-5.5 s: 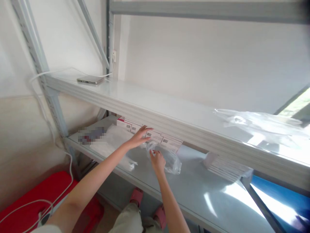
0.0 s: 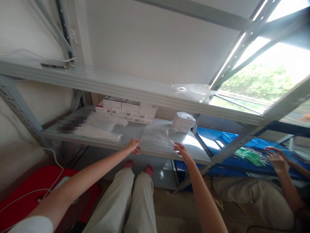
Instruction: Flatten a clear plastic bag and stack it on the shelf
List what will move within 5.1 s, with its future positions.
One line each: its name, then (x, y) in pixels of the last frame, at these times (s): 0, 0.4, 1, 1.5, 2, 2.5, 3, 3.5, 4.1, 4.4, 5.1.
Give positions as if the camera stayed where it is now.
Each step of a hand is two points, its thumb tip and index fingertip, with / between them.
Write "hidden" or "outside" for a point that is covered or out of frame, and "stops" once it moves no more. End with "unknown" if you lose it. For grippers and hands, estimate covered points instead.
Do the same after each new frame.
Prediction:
clear plastic bag: (156, 136) (159, 137) (162, 139) (159, 136) (145, 136) (154, 140) (155, 139) (157, 143) (160, 144) stops
right hand: (175, 146)/(173, 144) (178, 148)/(176, 147) (184, 153)/(180, 150) (155, 142)/(157, 137) (147, 146)/(148, 139) (161, 150)/(162, 143) (158, 135)/(158, 129) (166, 135)/(165, 132) (172, 135)/(171, 134) (171, 136)/(171, 133) (173, 135)/(174, 137)

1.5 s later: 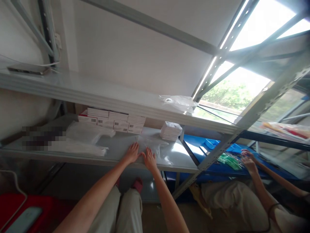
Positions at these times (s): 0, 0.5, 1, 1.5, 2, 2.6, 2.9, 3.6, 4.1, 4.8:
clear plastic bag: (148, 146) (134, 148) (143, 151) (143, 150) (146, 154) (149, 155) (150, 154) (150, 155) (143, 151) (141, 152)
left hand: (142, 152)/(141, 144) (128, 158)/(124, 148) (138, 150)/(133, 142) (140, 145)/(139, 139) (142, 149)/(138, 140) (141, 148)/(138, 141) (141, 148)/(138, 142) (140, 147)/(138, 142) (142, 148)/(142, 144) (135, 169)/(141, 161)
right hand: (144, 153)/(146, 147) (136, 159)/(137, 151) (150, 162)/(151, 154) (147, 146)/(147, 139) (155, 145)/(154, 142) (161, 144)/(160, 143) (160, 145)/(160, 143) (161, 144)/(163, 146) (143, 155)/(143, 148) (152, 167)/(149, 159)

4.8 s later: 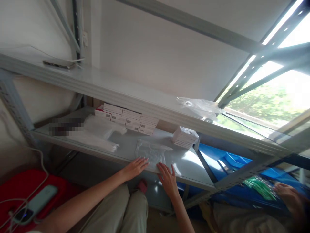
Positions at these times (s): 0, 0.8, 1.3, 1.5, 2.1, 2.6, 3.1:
clear plastic bag: (151, 155) (147, 153) (134, 124) (118, 116) (93, 130) (99, 132) (100, 132)
left hand: (143, 172)/(150, 164) (139, 133)/(139, 137) (123, 106)/(126, 109) (108, 100)/(110, 104) (75, 130)/(79, 128) (76, 134)/(79, 134) (75, 131)/(79, 129)
right hand: (161, 174)/(158, 164) (163, 153)/(158, 152) (146, 117)/(146, 116) (126, 120)/(126, 115) (102, 141)/(95, 138) (125, 137)/(128, 129) (127, 129)/(127, 129)

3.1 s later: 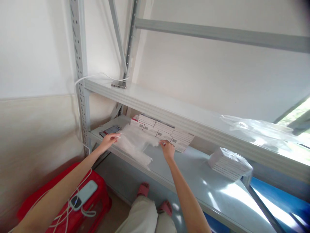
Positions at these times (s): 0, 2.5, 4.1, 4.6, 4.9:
clear plastic bag: (137, 142) (135, 141) (127, 136) stops
bagged stack of white and blue boxes: (231, 162) (231, 162) (231, 162) (234, 170) (230, 172)
left hand: (120, 138)/(122, 136) (146, 160)/(151, 159) (183, 174)/(184, 166) (212, 161)/(212, 160) unknown
right hand: (162, 142)/(161, 142) (152, 143)/(151, 137) (212, 187)/(207, 176) unknown

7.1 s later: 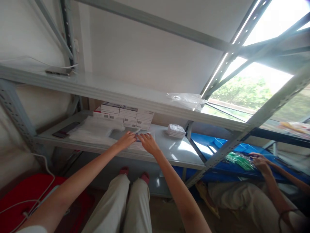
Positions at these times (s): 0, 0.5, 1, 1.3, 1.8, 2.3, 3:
left hand: (135, 141)/(136, 142) (132, 148)/(136, 149) (129, 146)/(130, 147) (129, 141)/(131, 138) (132, 136)/(132, 138) (131, 137)/(132, 137) (131, 137)/(131, 135)
right hand: (143, 140)/(138, 135) (141, 147)/(137, 143) (150, 147)/(149, 147) (157, 143)/(154, 142) (152, 140)/(150, 140) (152, 144)/(150, 142) (154, 142)/(157, 137)

